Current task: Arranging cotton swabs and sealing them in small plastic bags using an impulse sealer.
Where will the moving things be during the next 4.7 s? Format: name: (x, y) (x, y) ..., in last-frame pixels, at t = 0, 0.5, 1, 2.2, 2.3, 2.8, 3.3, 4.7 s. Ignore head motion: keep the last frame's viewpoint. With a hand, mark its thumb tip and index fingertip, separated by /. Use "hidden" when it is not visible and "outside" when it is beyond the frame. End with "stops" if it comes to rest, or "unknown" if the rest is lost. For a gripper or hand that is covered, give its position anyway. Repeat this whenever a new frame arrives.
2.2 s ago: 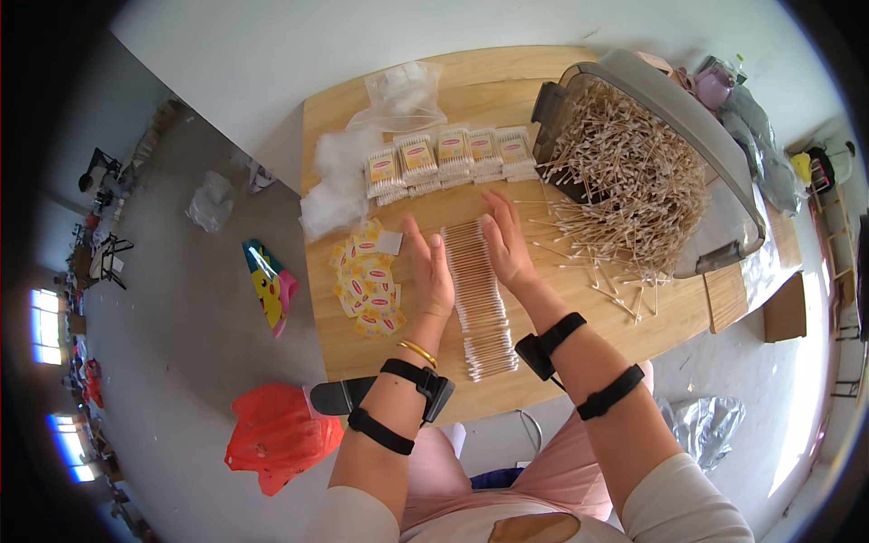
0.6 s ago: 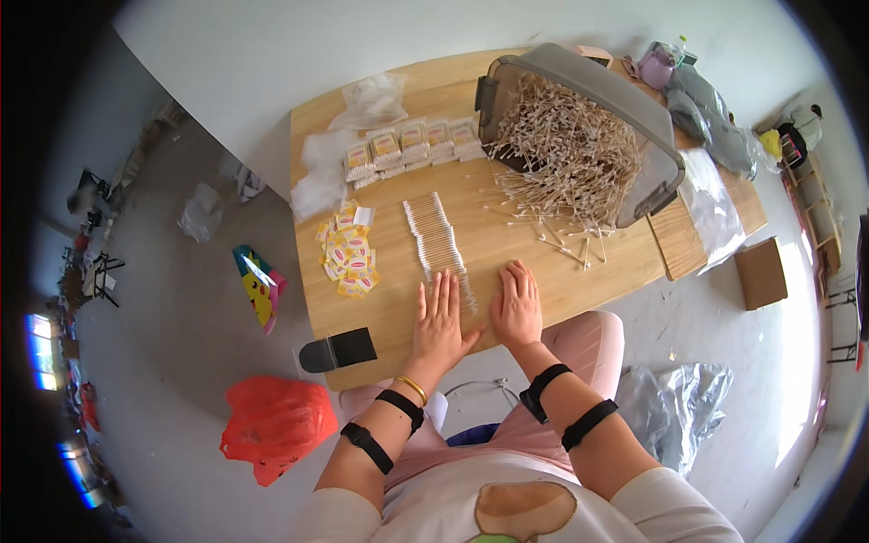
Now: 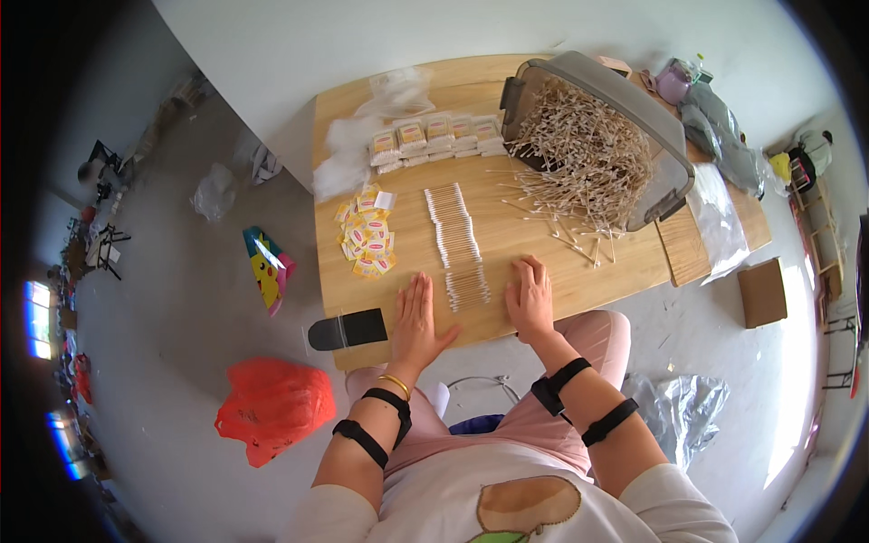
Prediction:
bunch of cotton swabs: (468, 292) (468, 292) (469, 290) (470, 296) (471, 296) (468, 306) (462, 310) hidden
yellow paper label: hidden hidden hidden hidden hidden hidden (385, 265) (388, 283)
left hand: (458, 325)/(426, 277) (465, 323)/(434, 280) (466, 323)/(437, 279) (478, 315)/(462, 283) (475, 317)/(461, 287) (471, 327)/(446, 288) (478, 330)/(443, 289) (378, 279)/(373, 277)
right hand: (510, 289)/(516, 262) (482, 309)/(477, 278) (479, 304)/(473, 279) (483, 297)/(477, 278) (491, 298)/(485, 276) (473, 332)/(485, 283) (461, 332)/(475, 288) unknown

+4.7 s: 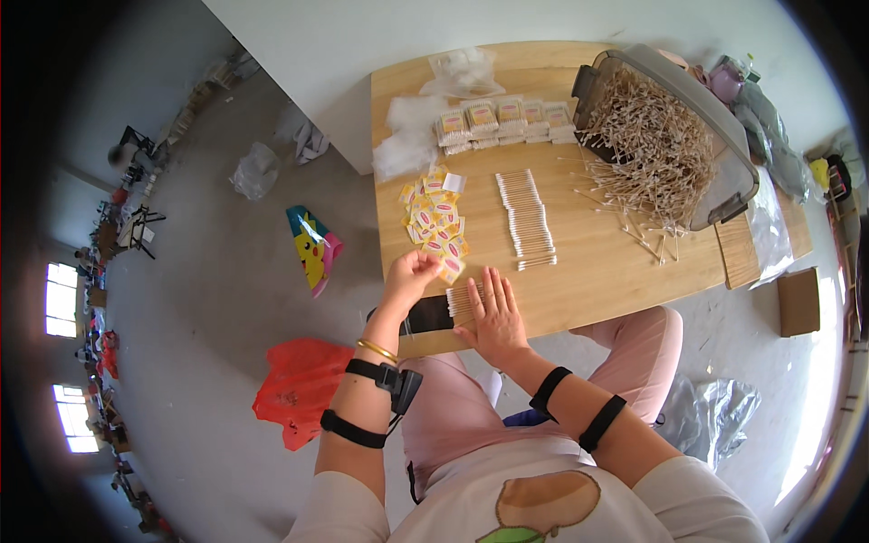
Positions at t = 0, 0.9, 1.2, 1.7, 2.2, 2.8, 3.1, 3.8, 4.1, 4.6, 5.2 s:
bunch of cotton swabs: hidden (463, 301) (465, 303) (466, 302) (442, 303) (438, 302) (439, 304) (422, 312) (415, 315) (404, 316) (395, 319)
yellow paper label: (449, 269) (457, 302) (460, 304) (458, 301) (434, 302) (431, 301) (431, 302) (414, 314) (407, 315) (395, 316) (388, 319)
small clear plastic bag: (381, 321) (381, 321) (381, 321) (403, 317) (378, 320) (374, 321) (383, 320) (406, 317) (397, 318) (382, 321) (384, 321)
left hand: (440, 264)/(435, 262) (453, 295)/(449, 289) (454, 298)/(449, 290) (407, 310)/(395, 312) (417, 316)/(407, 315) (423, 314)/(411, 311) (413, 310)/(403, 309) (407, 312)/(399, 321) (413, 315)/(402, 316) (400, 319)/(383, 307) (377, 301)/(391, 318)

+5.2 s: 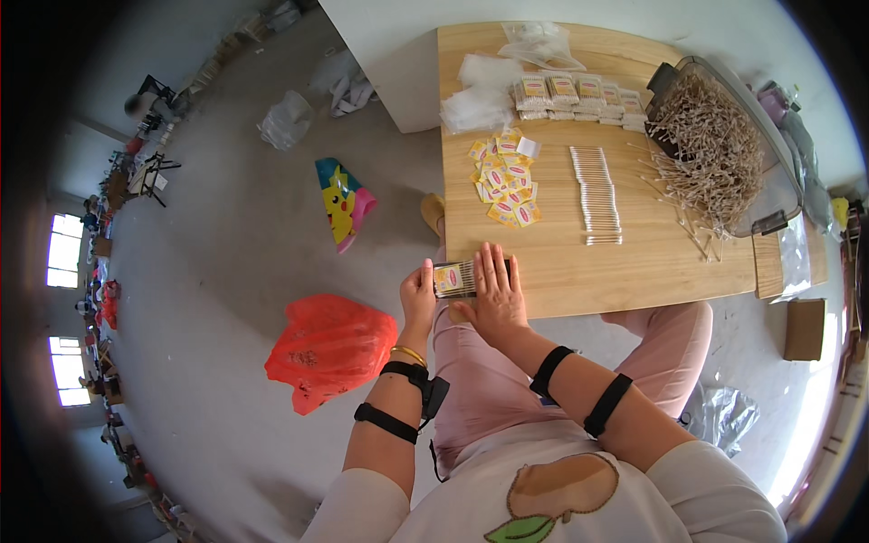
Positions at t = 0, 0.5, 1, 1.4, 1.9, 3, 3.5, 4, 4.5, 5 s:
bunch of cotton swabs: (602, 228) (602, 228) (602, 228) (596, 227) (595, 226) (606, 236) (595, 245) (596, 246) (594, 250) (541, 267)
left hand: (428, 260)/(439, 278) (427, 259)/(434, 282) (394, 275)/(381, 270) (520, 256)/(513, 232) (595, 261)/(589, 229) (597, 259)/(596, 223) (594, 269)/(572, 225) (594, 268)/(579, 226) (585, 266)/(574, 224) (407, 270)/(387, 259)
right hand: (454, 303)/(480, 252) (457, 307)/(480, 254) (604, 255)/(606, 222) (608, 231)/(600, 212) (607, 228)/(600, 216) (615, 264)/(625, 231) (585, 270)/(605, 226) (582, 270)/(602, 229) (581, 270)/(599, 227) (533, 283)/(548, 239)

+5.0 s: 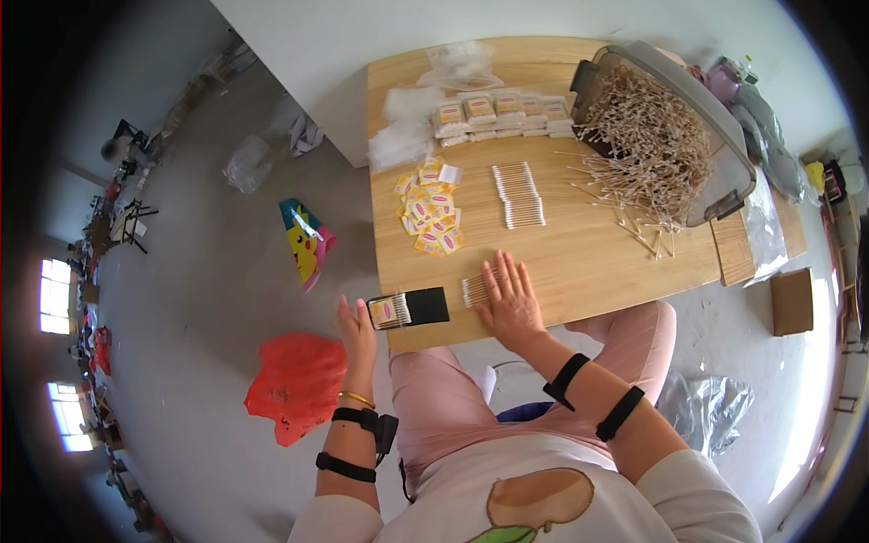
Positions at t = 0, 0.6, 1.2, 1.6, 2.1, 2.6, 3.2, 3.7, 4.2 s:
bunch of cotton swabs: (478, 289) (422, 303) (416, 303) (410, 305) stops
bunch of cotton swabs: (523, 210) (523, 210) (523, 210) (523, 210) (523, 210) (527, 212) (533, 218) (542, 246) (533, 256)
left hand: (362, 301)/(346, 292) (377, 284)/(395, 302) (378, 291)/(385, 311) (380, 288)/(389, 305) (369, 295)/(362, 284) (518, 272)/(503, 246) (534, 244)/(524, 209) (536, 275)/(525, 236) (524, 276)/(500, 235)
right hand: (478, 305)/(488, 261) (426, 319)/(433, 276) (425, 327)/(437, 277) (414, 334)/(428, 284) (543, 235)/(546, 220) (532, 218)/(531, 201) (539, 223)/(532, 209) (566, 271)/(568, 243) (529, 282)/(547, 238)

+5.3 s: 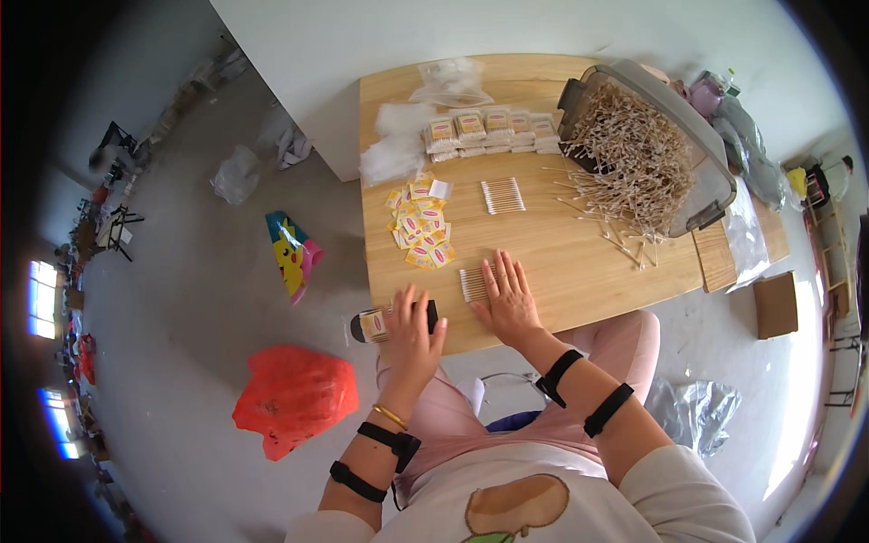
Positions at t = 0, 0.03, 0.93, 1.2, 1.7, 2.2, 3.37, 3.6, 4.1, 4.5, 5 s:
bunch of cotton swabs: (475, 284) (475, 283) (469, 288) (467, 290) (462, 291) (459, 291) (401, 322) (408, 320) (398, 323) (387, 326) hidden
left hand: (434, 321)/(412, 293) (443, 319)/(424, 290) (461, 265)/(458, 265) (459, 272)/(456, 273) (475, 234)/(472, 235) (429, 255)/(425, 253) (357, 300)/(371, 319) (350, 303)/(363, 326) (359, 304)/(364, 322) (321, 319)/(333, 326) (400, 308)/(401, 306)

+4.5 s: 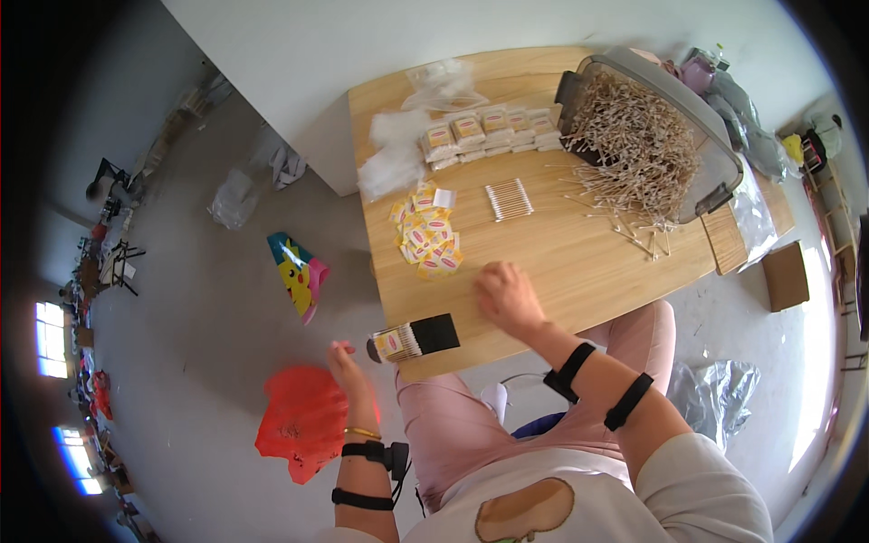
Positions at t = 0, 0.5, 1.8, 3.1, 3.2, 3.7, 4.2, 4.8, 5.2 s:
bunch of cotton swabs: (509, 201) (506, 202) (518, 226) (519, 264) (519, 263) (519, 261) (515, 251) (510, 251) (515, 257)
left hand: (336, 341)/(349, 346) (416, 325)/(417, 322) (518, 253)/(506, 219) (528, 290)/(500, 244) unknown
right hand: (486, 302)/(478, 278) (512, 219)/(508, 189) (519, 240)/(514, 223) (545, 294)/(545, 268) stops

